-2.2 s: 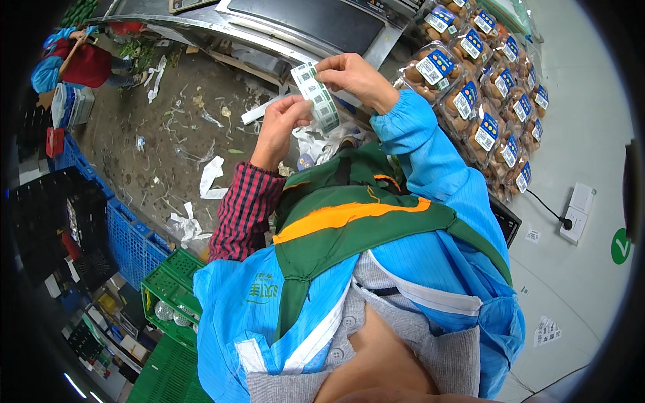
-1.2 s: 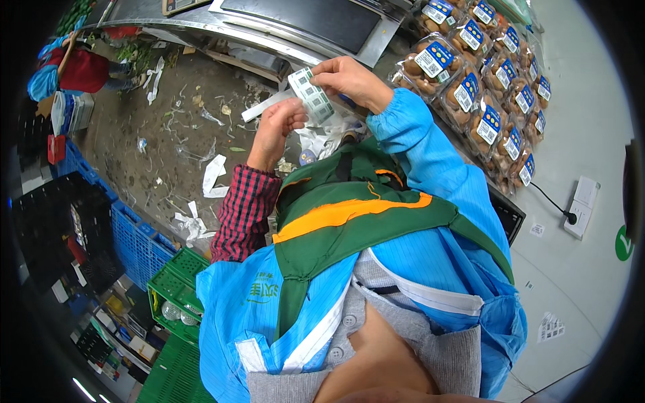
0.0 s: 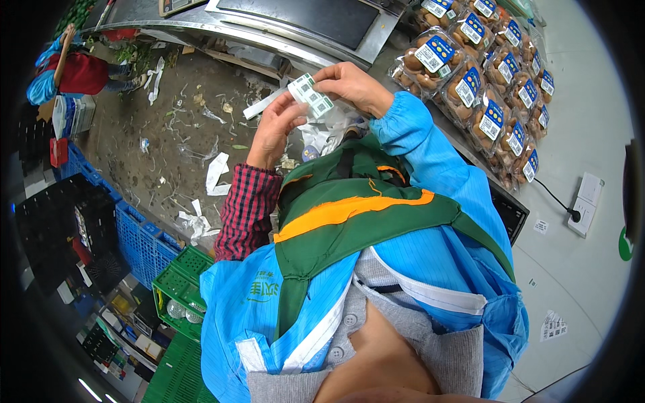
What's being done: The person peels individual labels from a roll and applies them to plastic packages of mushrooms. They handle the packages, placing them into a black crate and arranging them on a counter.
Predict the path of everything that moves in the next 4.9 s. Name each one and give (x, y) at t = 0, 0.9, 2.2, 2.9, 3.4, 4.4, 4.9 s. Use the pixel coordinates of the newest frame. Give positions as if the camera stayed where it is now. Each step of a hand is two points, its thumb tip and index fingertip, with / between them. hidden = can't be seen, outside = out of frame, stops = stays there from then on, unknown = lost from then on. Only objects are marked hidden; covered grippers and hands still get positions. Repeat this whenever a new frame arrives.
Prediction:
long strip of green and white labels: (311, 98) (297, 111) (251, 39) (210, 40) (188, 63) (275, 79) (286, 95)
left hand: (302, 105)/(304, 93) (263, 70)/(279, 62) outside unknown
right hand: (315, 88)/(310, 86) (319, 120)/(313, 117) (258, 30)/(252, 7) (261, 96)/(254, 98) (282, 99)/(275, 112) (277, 88)/(289, 90) (281, 81)/(275, 84)

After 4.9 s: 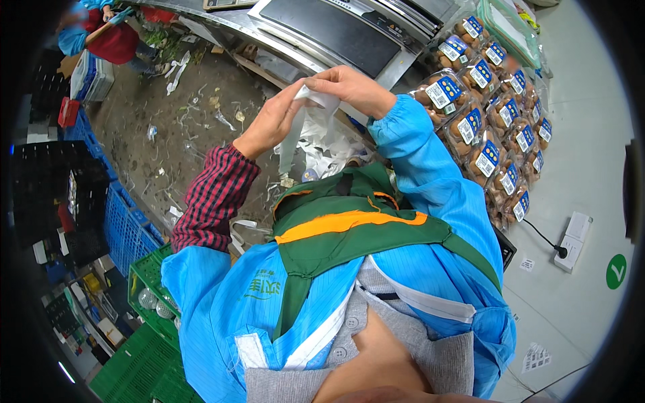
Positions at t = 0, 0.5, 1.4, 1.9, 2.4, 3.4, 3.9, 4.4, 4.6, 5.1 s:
long strip of green and white labels: (310, 103) (311, 91) (282, 60) (280, 54) (321, 62) (380, 89) (413, 108) (469, 117) (472, 127) (488, 154)
left hand: (302, 102)/(307, 79) (293, 77)/(307, 76) outside outside (309, 54)/(324, 30) (361, 97)/(364, 63) (403, 103)/(403, 101) (460, 119)/(464, 116) (469, 125)/(472, 123) (488, 151)/(491, 151)
right hand: (309, 89)/(302, 92) (305, 72)/(300, 69) (312, 97)/(306, 97) (321, 99)/(315, 99) (345, 67)/(342, 52) (395, 86)/(389, 84) (422, 96)/(424, 88) (474, 120)/(479, 108) (484, 127)/(483, 120) (499, 152)/(494, 146)

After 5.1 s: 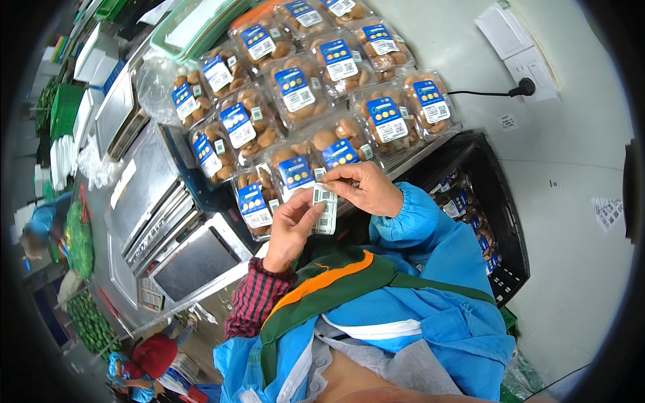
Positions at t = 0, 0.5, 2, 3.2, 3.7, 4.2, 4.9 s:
long strip of green and white labels: (324, 210) (348, 213) (289, 175) (313, 83) (303, 103) (305, 103) (281, 136)
small green QR sticker: (321, 191) hidden hidden hidden (313, 14) (307, 13) hidden
left hand: (322, 207)/(325, 192) (346, 212)/(345, 167) (290, 182)/(290, 159) (295, 33)/(297, 28) (299, 45)/(296, 41) (300, 45)/(297, 41) (207, 103)/(220, 96)
right hand: (329, 187)/(322, 182) (357, 167)/(352, 157) (325, 3)/outside (317, 0)/outside (313, 10)/(310, 7) (304, 5)/(304, 1) (351, 10)/(338, 1)

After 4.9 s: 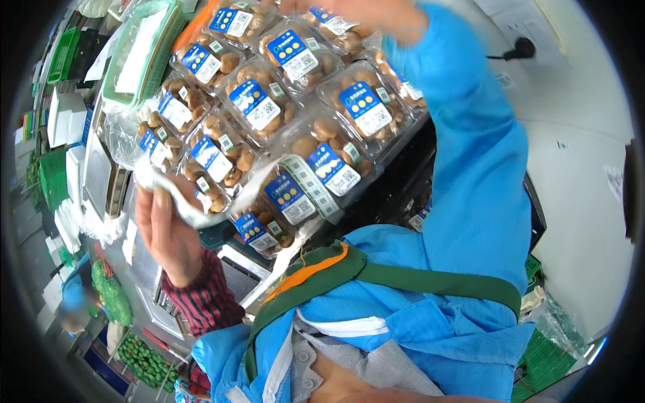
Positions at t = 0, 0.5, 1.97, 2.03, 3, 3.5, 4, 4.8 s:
long strip of green and white labels: (247, 186) (241, 309) (369, 250) (374, 253) (452, 312) hidden hidden (475, 329)
large white sheet of green stickers: hidden hidden hidden hidden (478, 280) (478, 280) (479, 284) (496, 331)
left hand: (161, 186)/(171, 169) (212, 324)/(212, 314) (370, 288)/(375, 277) (375, 287)/(380, 279) (442, 337)/(442, 334) unknown
right hand: (274, 11)/(256, 2) (311, 340)/(287, 318) (401, 243)/(379, 233) (404, 249)/(383, 236) (469, 325)/(465, 316) (468, 277)/(483, 280) (482, 297)/(483, 296) (478, 348)/(483, 348)

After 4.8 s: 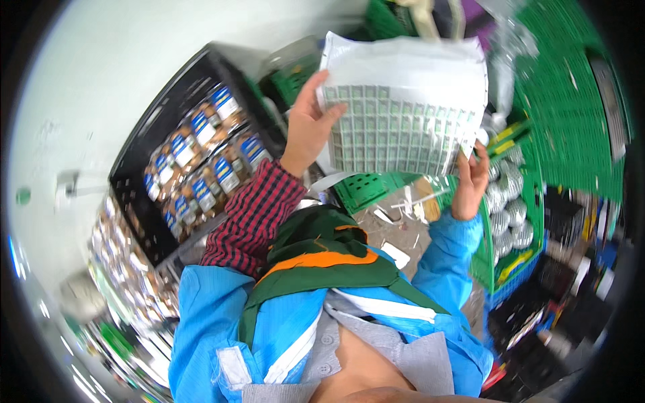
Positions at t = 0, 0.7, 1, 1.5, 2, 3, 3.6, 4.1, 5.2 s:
large white sheet of green stickers: (401, 113) (241, 212) (222, 254) (186, 271) (182, 273) (175, 272) (180, 264) (182, 265) (184, 271)
small green QR sticker: hidden hidden hidden (150, 260) (132, 215) (144, 179) stops
small green QR sticker: hidden hidden hidden hidden (143, 262) (142, 259) (133, 211) (165, 153) (155, 163)
small green QR sticker: hidden hidden hidden hidden hidden hidden hidden (162, 253) (158, 232)
left hand: (346, 110)/(330, 75) (190, 254)/(185, 248) (164, 285)/(166, 286) (146, 274)/(150, 275) (141, 274)/(143, 273) (140, 274)/(142, 273) (139, 263)/(143, 262) (142, 263)/(146, 262) (144, 268)/(149, 267)
right hand: (462, 155)/(474, 139) (251, 165)/(240, 151) (206, 202)/(212, 199) (150, 258)/(148, 254) (133, 213)/(137, 213) (143, 178)/(146, 173) (142, 205)/(146, 202) (171, 148)/(175, 141) (146, 245)/(147, 242)

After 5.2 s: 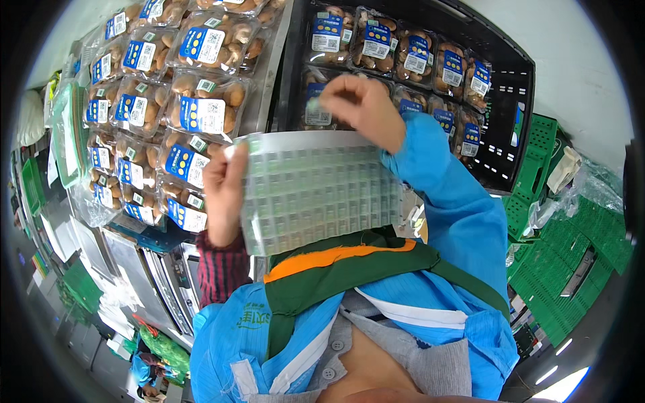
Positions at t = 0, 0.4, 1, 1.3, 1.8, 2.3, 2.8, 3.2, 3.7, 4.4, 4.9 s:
large white sheet of green stickers: (321, 191) (307, 196) (319, 195) (327, 208) (280, 202) (299, 195) (320, 186) (328, 175) (347, 174) (354, 132) (306, 107)
small green QR sticker: (313, 105) (320, 81) (318, 83) (317, 83) (315, 85) (315, 85) (315, 85) (315, 85) (315, 85) hidden hidden
small green QR sticker: hidden hidden (264, 156) (278, 156) (381, 79) (398, 79) (403, 102) (411, 104) (411, 104) hidden hidden
left hand: (249, 146)/(262, 150) (220, 177)/(230, 174) (246, 165)/(262, 163) (258, 149)/(285, 158) (170, 182)/(187, 170) (188, 171)/(204, 166) (215, 159)/(235, 164) (224, 159)/(243, 163) (273, 172)/(259, 132) (241, 121)/(262, 129) (223, 164)/(245, 168)
right hand: (321, 119)/(320, 114) (316, 81)/(319, 81) (293, 121)/(277, 107) (297, 161)/(289, 154) (374, 88)/(384, 79) (394, 85)/(402, 81) (404, 102)/(413, 103) (405, 130)/(406, 127) (412, 152)/(407, 124) (463, 74)/(422, 68) (398, 76)/(386, 81)

